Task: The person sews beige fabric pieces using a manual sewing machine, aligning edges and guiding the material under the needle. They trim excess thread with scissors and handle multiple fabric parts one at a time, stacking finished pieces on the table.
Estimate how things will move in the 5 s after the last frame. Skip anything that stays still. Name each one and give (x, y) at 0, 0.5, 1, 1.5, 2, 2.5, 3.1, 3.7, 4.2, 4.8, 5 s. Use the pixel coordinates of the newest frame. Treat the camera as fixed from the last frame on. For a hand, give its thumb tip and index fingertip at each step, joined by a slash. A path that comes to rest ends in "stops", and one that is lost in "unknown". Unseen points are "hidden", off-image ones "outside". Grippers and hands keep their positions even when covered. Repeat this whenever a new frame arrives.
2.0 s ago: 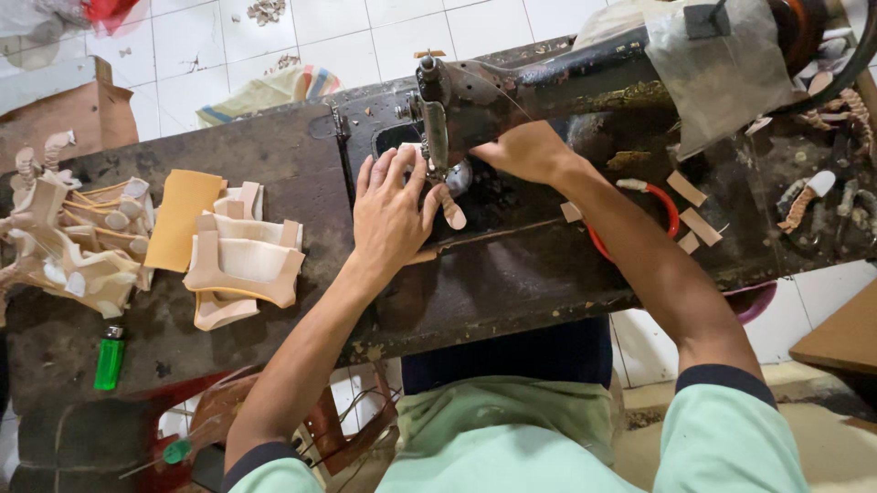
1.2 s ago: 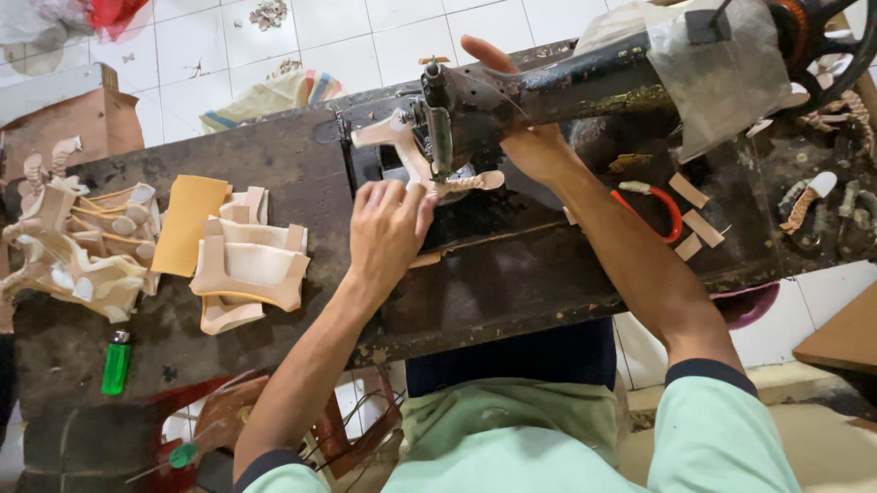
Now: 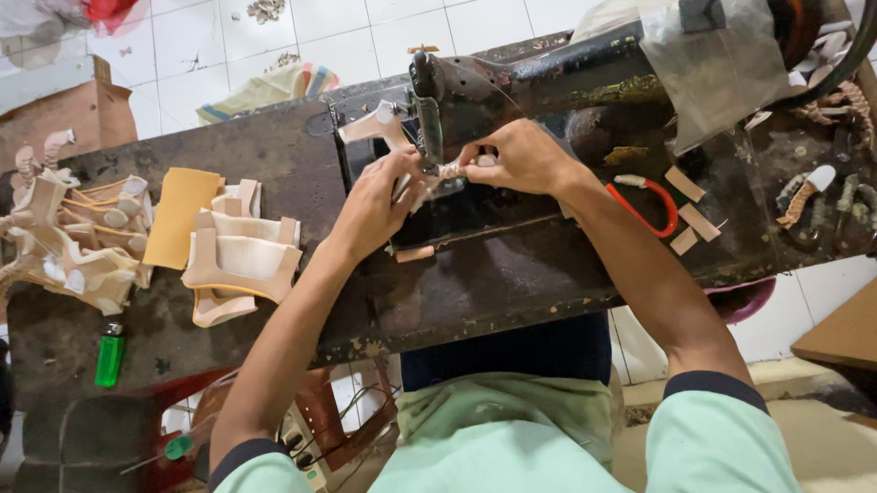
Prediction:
beige sandal upper with braided strap: (393, 134) (394, 131) (391, 135) (389, 135) (427, 191) (435, 195) (415, 177) (413, 181) (381, 143) (374, 135) (380, 133)
left hand: (418, 186)/(414, 171) (419, 187)/(416, 172) (420, 188)/(416, 176) (421, 189)/(418, 178) (450, 206)/(426, 185) (469, 199)/(433, 187) (461, 199)/(430, 181) (460, 199)/(427, 181) (438, 190)/(417, 167) (430, 190)/(417, 168) (399, 238)/(383, 222)
right hand: (468, 173)/(461, 162) (465, 170)/(465, 157) (464, 164)/(469, 154) (464, 163)/(474, 155) (454, 112)/(449, 49) (482, 140)/(488, 130) (485, 140)/(493, 136) (499, 146)/(501, 143) (670, 140)/(667, 124) (795, 28)/(808, 9) (672, 97)/(686, 70)

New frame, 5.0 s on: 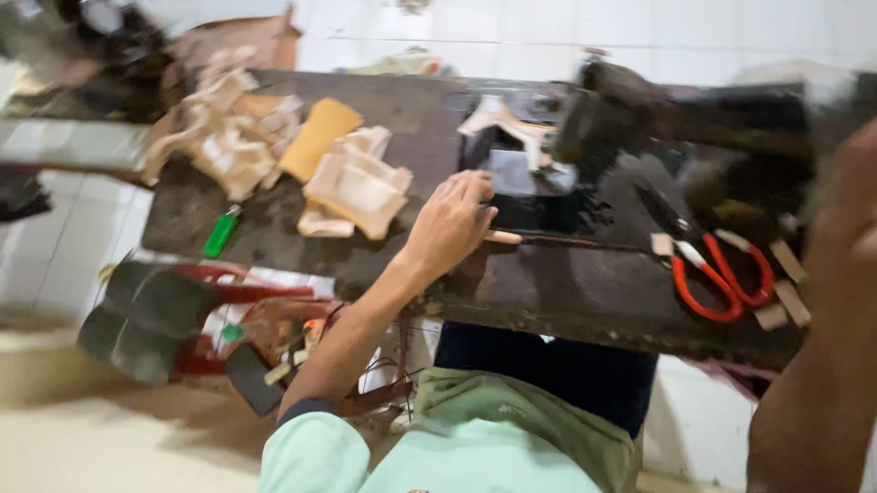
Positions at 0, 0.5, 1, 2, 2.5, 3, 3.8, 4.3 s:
beige fabric piece with yellow edge: (355, 193) (365, 189) (533, 261) (562, 242) (564, 233) (570, 212) (576, 204) (578, 193)
left hand: (492, 211)/(486, 192) (337, 197)/(326, 184) (503, 258)/(498, 237) (519, 238)/(522, 225) (523, 236)/(529, 224) (531, 218)/(536, 205) (532, 210)/(537, 197) (534, 204)/(538, 192)
right hand: (802, 158)/(825, 137) (498, 253)/(506, 226) (517, 274)/(517, 246) (535, 209)/(559, 202) (549, 213)/(552, 195) (579, 132)/(607, 77) (627, 192)/(644, 164) (704, 265)/(732, 238)

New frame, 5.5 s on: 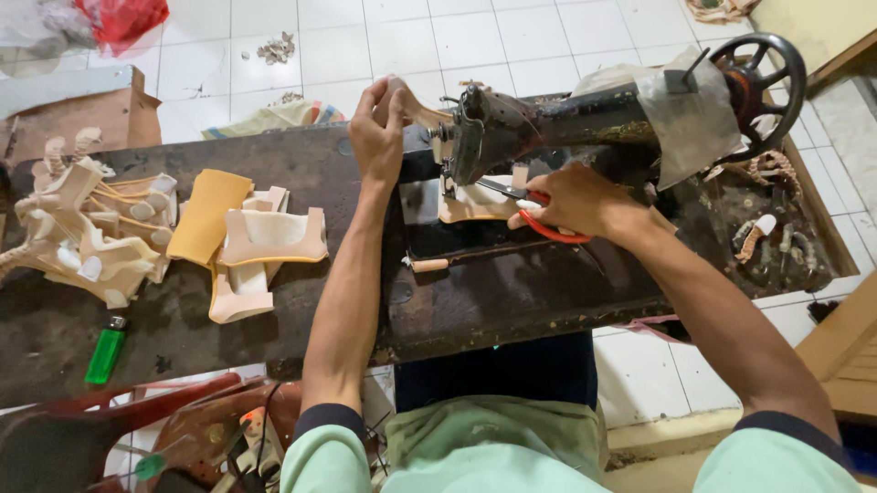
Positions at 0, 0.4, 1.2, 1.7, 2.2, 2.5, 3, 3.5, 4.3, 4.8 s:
beige sandal upper with braided strap: (414, 107) (348, 56) (645, 330) (551, 282) (249, 218) (91, 203) (85, 217) stops
beige fabric piece with yellow edge: (480, 200) (480, 200) (480, 200) (480, 200) (480, 200) (480, 200) (480, 200) (500, 195) (499, 178) (505, 181)
red-handled scissors: (532, 205) (576, 213) (604, 214) stops
left hand: (401, 91)/(390, 77) (336, 141)/(315, 124) (605, 361)/(600, 348) (526, 331)/(524, 313) (228, 287)/(219, 261) (89, 239)/(72, 237) (280, 234)/(267, 229) (479, 223)/(484, 200) (480, 199)/(482, 184) (502, 205)/(496, 177)
right hand: (513, 229)/(550, 208) (575, 225)/(591, 190) (657, 350)/(630, 336) (546, 316)/(541, 307) (434, 295)/(435, 272) (428, 300)/(429, 278) (455, 302)/(457, 286) (559, 220)/(571, 191) (496, 193)/(494, 180) (495, 197)/(503, 184)

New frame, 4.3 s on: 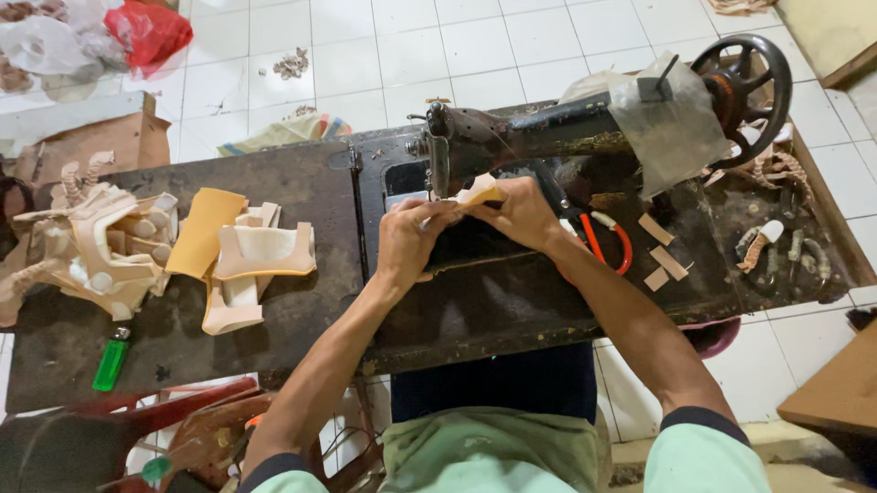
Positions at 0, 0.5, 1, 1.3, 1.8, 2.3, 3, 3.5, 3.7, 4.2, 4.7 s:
beige fabric piece with yellow edge: (474, 193) (481, 196) (473, 202) (469, 211) (470, 211) (472, 213) (467, 222) (460, 216) (461, 216) (463, 215) (465, 209)
left hand: (451, 216)/(452, 201) (470, 222)/(463, 195) (466, 229)/(466, 214) (470, 243)/(472, 226) (471, 244)/(475, 220) (460, 244)/(466, 219) (442, 252)/(453, 227) (443, 250)/(446, 224) (459, 267)/(461, 248) (455, 267)/(465, 241) (448, 254)/(461, 232)
right hand: (469, 209)/(466, 196) (471, 212)/(479, 199) (473, 219)/(477, 201) (496, 168)/(499, 166) (485, 175)/(487, 181) (479, 180)/(483, 188) (475, 179)/(475, 172) (478, 238)/(476, 223) (485, 240)/(482, 228) (488, 254)/(490, 244) (491, 247)/(485, 235)

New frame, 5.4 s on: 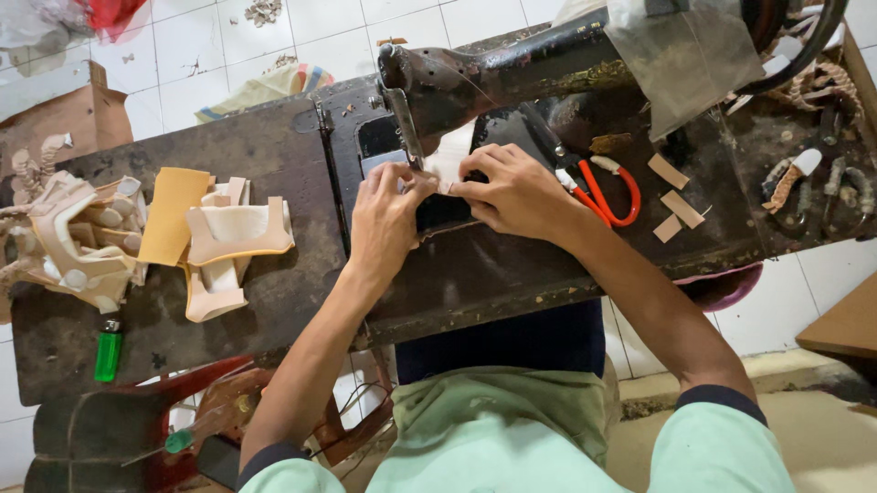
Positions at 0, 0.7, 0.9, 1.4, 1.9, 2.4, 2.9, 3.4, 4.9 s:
beige fabric piece with yellow edge: (448, 159) (458, 154) (458, 155) (448, 163) (423, 162) (375, 188) (375, 191) (374, 192) (368, 136)
left hand: (418, 208)/(431, 182) (409, 201)/(414, 188) (416, 194)/(412, 185) (416, 188)/(401, 156) (409, 184)/(399, 159) (437, 219)/(419, 209) (419, 198)/(416, 182) (431, 216)/(426, 199) (414, 175)/(391, 155)
right hand: (475, 209)/(455, 193) (453, 225)/(434, 209) (452, 226)/(431, 210) (451, 122)/(445, 117) (445, 138)/(441, 138) (445, 137)/(440, 137) (438, 197)/(440, 178) (445, 199)/(448, 187) (779, 22)/(779, 30)

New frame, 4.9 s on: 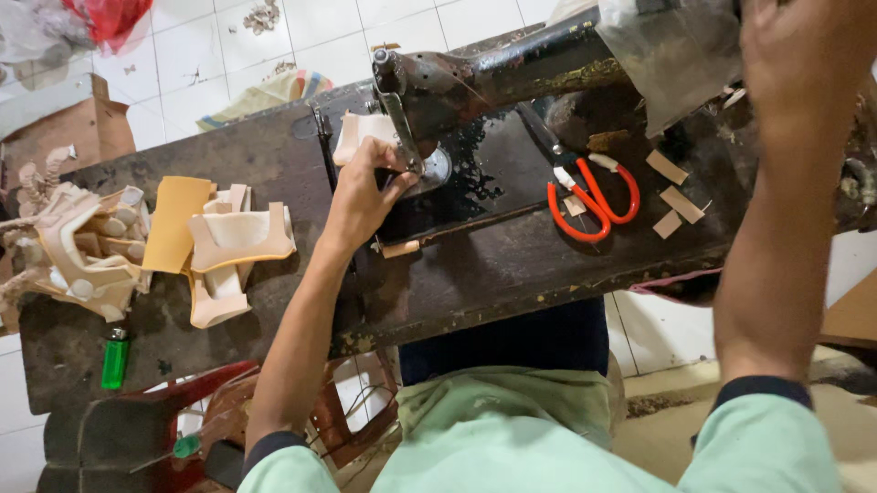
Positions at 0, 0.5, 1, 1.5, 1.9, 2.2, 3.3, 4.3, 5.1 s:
beige fabric piece with yellow edge: (367, 140) (365, 135) (353, 155) (378, 217) stops
red-handled scissors: (571, 167) (571, 167) (571, 167) (571, 167) (571, 167) (571, 167) (519, 326) (579, 259) (579, 259)
tan braided strap with white tab: (790, 176) (790, 176) (790, 176) (790, 176) (807, 174) (856, 183) (438, 218) (477, 245) (570, 188)
black sewing machine handwheel: hidden outside (776, 6) stops
left hand: (413, 177)/(390, 159) (353, 145)/(329, 128) (338, 173)/(305, 155) (459, 256)/(444, 232) (492, 266)/(489, 250) (496, 266)/(494, 252) (437, 231)/(442, 198) (464, 244)/(488, 232) (520, 265)/(520, 244)
right hand: (775, 14)/(776, 22) outside (414, 85)/(399, 58) (589, 213)/(580, 200) (786, 198)/(816, 177) (839, 211)/(856, 186) (507, 336)/(513, 311) (534, 254)/(540, 231) (579, 180)/(587, 180)

